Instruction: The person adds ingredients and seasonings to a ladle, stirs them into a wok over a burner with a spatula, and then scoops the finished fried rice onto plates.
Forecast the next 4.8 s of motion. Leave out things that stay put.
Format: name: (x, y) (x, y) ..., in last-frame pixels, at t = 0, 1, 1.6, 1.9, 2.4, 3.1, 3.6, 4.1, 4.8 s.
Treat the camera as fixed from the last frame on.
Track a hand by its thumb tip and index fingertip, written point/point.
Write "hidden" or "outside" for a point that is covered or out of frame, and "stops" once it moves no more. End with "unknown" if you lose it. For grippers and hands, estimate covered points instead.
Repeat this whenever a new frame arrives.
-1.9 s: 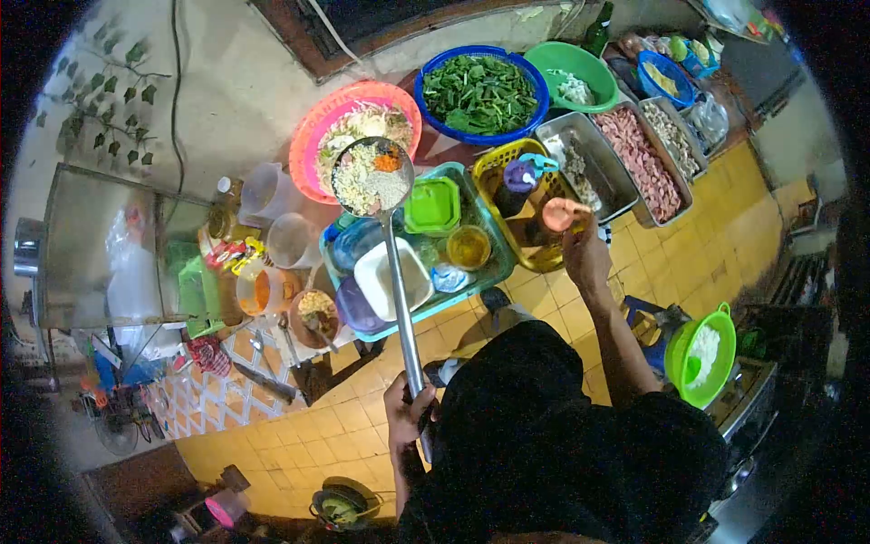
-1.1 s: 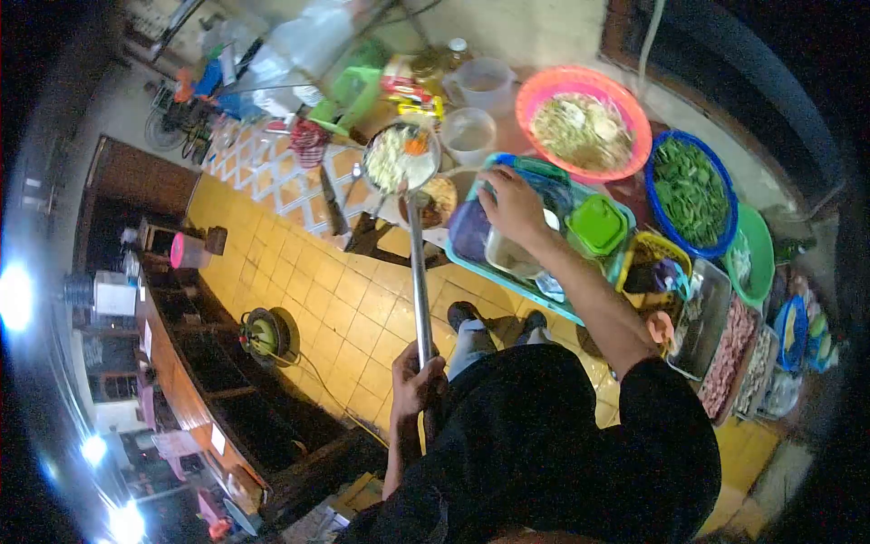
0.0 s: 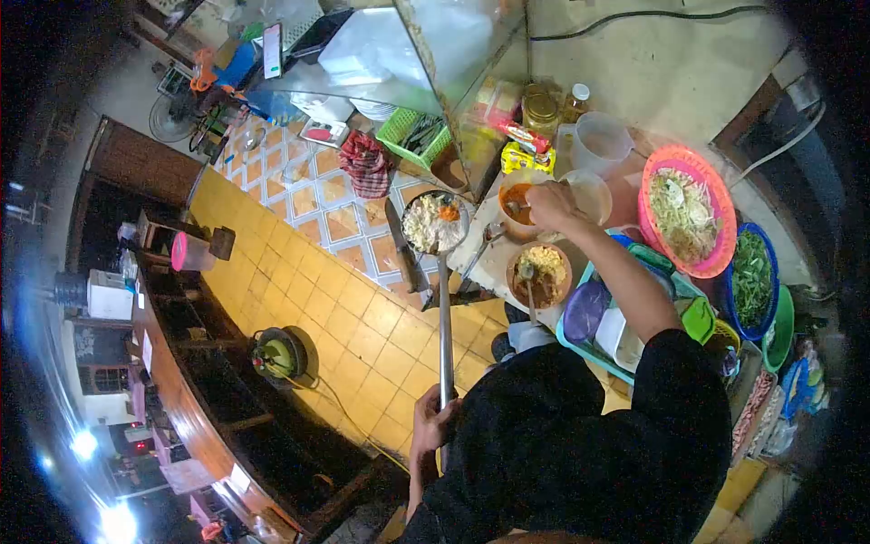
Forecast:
long steel ladle: (443, 279) (463, 265) (444, 287) (356, 387) (276, 494) (259, 478) (262, 480) (313, 482) (534, 413)
small metal spoon: (526, 205) (510, 191) (523, 197) hidden hidden hidden hidden hidden hidden
left hand: (458, 400)/(454, 395) (473, 389)/(467, 387) (445, 408)/(444, 395) (394, 459)/(395, 443) (333, 524)/(334, 522) (286, 524)/(291, 523) (293, 528)/(295, 528) (358, 537)/(357, 533) (481, 513)/(477, 507)
right hand: (540, 210)/(539, 207) (538, 196)/(535, 191) (537, 208)/(538, 197) (546, 219)/(554, 208) (341, 379)/(342, 370) (351, 454)/(354, 453) (342, 462)/(345, 460) (427, 446)/(431, 444) (641, 434)/(651, 430)

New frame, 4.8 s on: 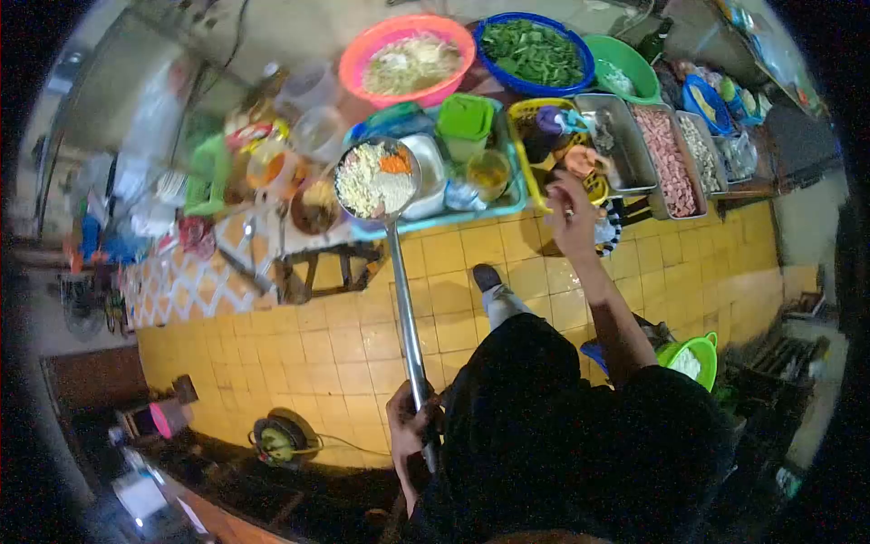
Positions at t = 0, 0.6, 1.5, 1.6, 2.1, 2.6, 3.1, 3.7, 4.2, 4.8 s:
long steel ladle: (394, 250) (477, 155) (499, 185) (500, 183) (502, 186) (507, 178) (505, 166) (480, 147) (457, 161) (461, 173)
sauce bottle with peach cap: (575, 165) (579, 164) (555, 111) (555, 107) (564, 104) (566, 105) (588, 116) (586, 159) stops
sauce bottle with purple cap: (545, 126) (545, 126) (545, 126) (545, 126) (545, 126) (545, 126) (545, 126) (545, 126) (539, 88) (542, 43)
left hand: (437, 400)/(432, 397) (464, 300)/(459, 293) (476, 326)/(471, 297) (477, 325)/(472, 296) (476, 325)/(471, 298) (474, 319)/(474, 292) (472, 306)/(469, 288) (469, 285)/(463, 281) (465, 307)/(460, 294) (470, 315)/(464, 298)
right hand: (554, 199)/(558, 184) (564, 169)/(588, 157) (587, 125)/(550, 86) (584, 122)/(555, 85) (594, 119)/(562, 80) (593, 114)/(569, 85) (590, 140)/(597, 88) (574, 182)/(590, 159) (523, 101)/(538, 76) (501, 68)/(483, 56)

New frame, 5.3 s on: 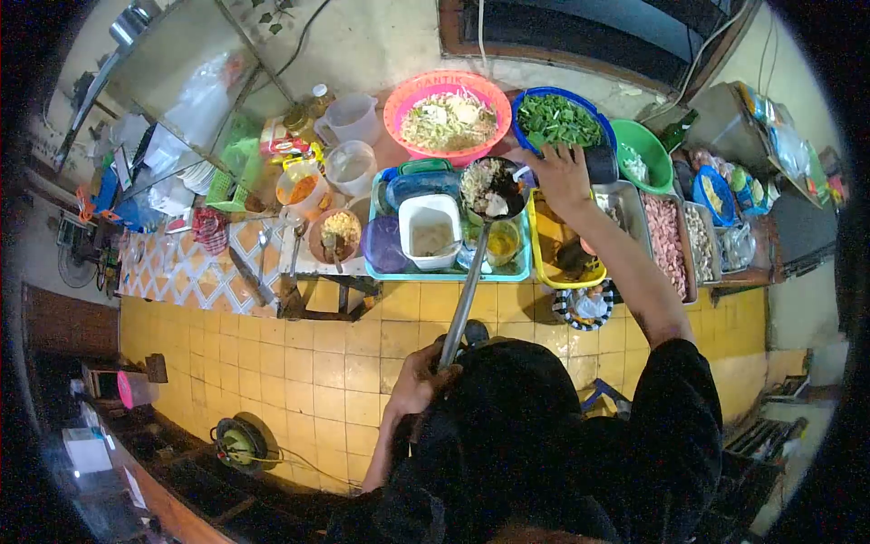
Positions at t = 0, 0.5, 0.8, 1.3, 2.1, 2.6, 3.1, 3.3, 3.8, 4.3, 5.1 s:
long steel ladle: (480, 249) (487, 243) (509, 226) (638, 199) (690, 227) (694, 228) (695, 231) (692, 228) (689, 231) (700, 233) (694, 227)
sauce bottle with purple cap: (578, 166) (548, 199) (564, 208) stops
metal serving spoon: hidden hidden hidden (699, 257) (681, 260) (710, 253) (693, 245) (702, 248) (702, 246) (708, 241) (698, 247)
left hand: (457, 371)/(457, 352) (453, 357)/(447, 357) (474, 340)/(469, 338) (626, 286)/(618, 284) (677, 284)/(672, 282) (679, 283)/(674, 280) (681, 285)/(675, 284) (679, 285)/(674, 283) (675, 289)/(669, 287) (686, 287)/(680, 285) (682, 284)/(678, 284)
right hand: (545, 173)/(527, 149) (549, 212)/(563, 184) (596, 208)/(605, 189) (698, 266)/(697, 269) (685, 263)/(684, 261) (718, 263)/(714, 258) (699, 249)/(700, 253) (706, 245)/(709, 249) (708, 251)/(705, 248) (713, 244)/(712, 248) (704, 253)/(702, 250)

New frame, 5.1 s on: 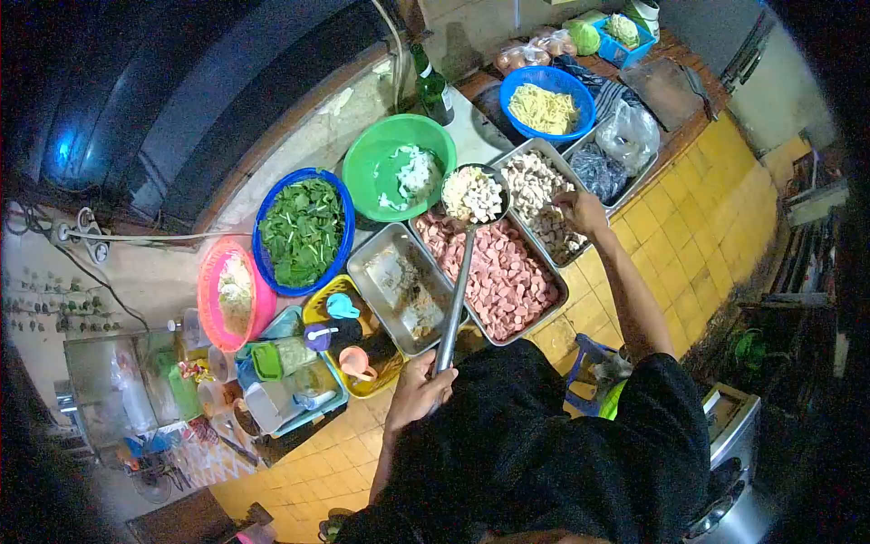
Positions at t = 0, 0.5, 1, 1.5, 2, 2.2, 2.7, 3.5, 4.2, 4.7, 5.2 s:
long steel ladle: (466, 254) (485, 252) (465, 257) (476, 255) (485, 257) (470, 264) (463, 269) (479, 297) (352, 543) outside outside
metal serving spoon: (551, 205) (545, 173) (544, 206) (561, 197) (560, 195) (545, 204) (554, 206) (532, 192) hidden hidden hidden
left hand: (455, 373)/(451, 374) (467, 368)/(460, 372) (453, 376)/(446, 378) (461, 373)/(452, 377) (469, 379)/(462, 382) (461, 383)/(455, 384) (457, 387)/(452, 387) (468, 403)/(462, 404) outside outside outside
right hand: (562, 208)/(560, 202) (566, 187)/(571, 194) (561, 205)/(563, 208) (580, 202)/(569, 195) (580, 200)/(580, 205) (559, 209)/(563, 213) (570, 207)/(564, 203) (572, 212)/(558, 198) (426, 527)/(429, 520) outside outside

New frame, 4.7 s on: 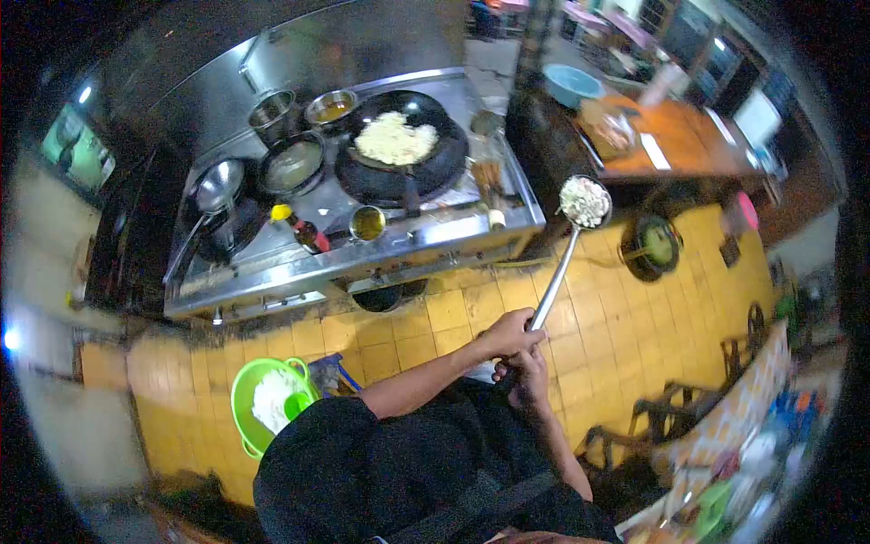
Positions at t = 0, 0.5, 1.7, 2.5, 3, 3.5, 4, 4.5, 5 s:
long steel ladle: (567, 256) (441, 128) (420, 140) (434, 147) (444, 149) (420, 136) (419, 127) (430, 135) (434, 151)
left hand: (542, 334)/(531, 331) (413, 251)/(416, 255) (426, 203)/(429, 205) (443, 184)/(447, 191) (436, 186)/(436, 193) (430, 189)/(429, 193) (429, 189)/(430, 192) (430, 146)/(434, 152) (424, 175)/(423, 184)
right hand: (516, 352)/(515, 344) (464, 185)/(466, 168) (465, 174)/(460, 160) (507, 172)/(491, 155) (505, 176)/(493, 159) (474, 182)/(465, 161) (469, 155)/(464, 145) (504, 150)/(492, 137) (508, 179)/(491, 159)

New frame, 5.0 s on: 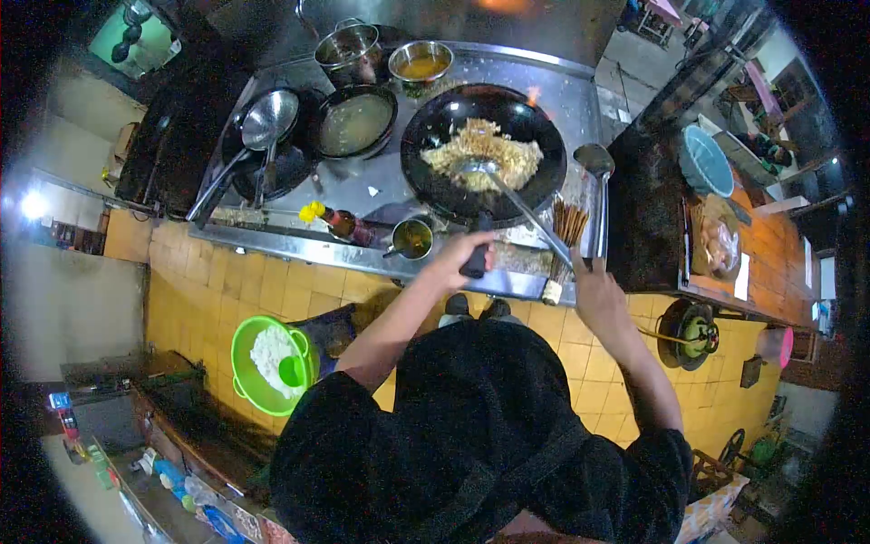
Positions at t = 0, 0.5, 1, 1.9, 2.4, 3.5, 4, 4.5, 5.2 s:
long steel ladle: (519, 204) (510, 174) (538, 160) (521, 200) (518, 142) (524, 185) (512, 200) (527, 189) (510, 154)
black wok with rice: (483, 155) (482, 134) (481, 129) (475, 154) (482, 133) (475, 151) (475, 153) (477, 153) (483, 127)
left hand: (493, 233)/(488, 245) (491, 238)/(490, 241) (493, 231)/(490, 230) (500, 233)/(500, 241) (496, 231)/(494, 230) (526, 221)/(524, 228) (517, 249)/(513, 259) (499, 247)/(497, 255) (490, 232)/(487, 230)
right hand: (586, 286)/(581, 250) (544, 230)/(546, 218) (569, 202)/(572, 196) (584, 271)/(571, 238) (560, 236)/(563, 202) (594, 248)/(590, 215) (582, 277)/(578, 244) (589, 271)/(584, 236) (532, 211)/(544, 213)

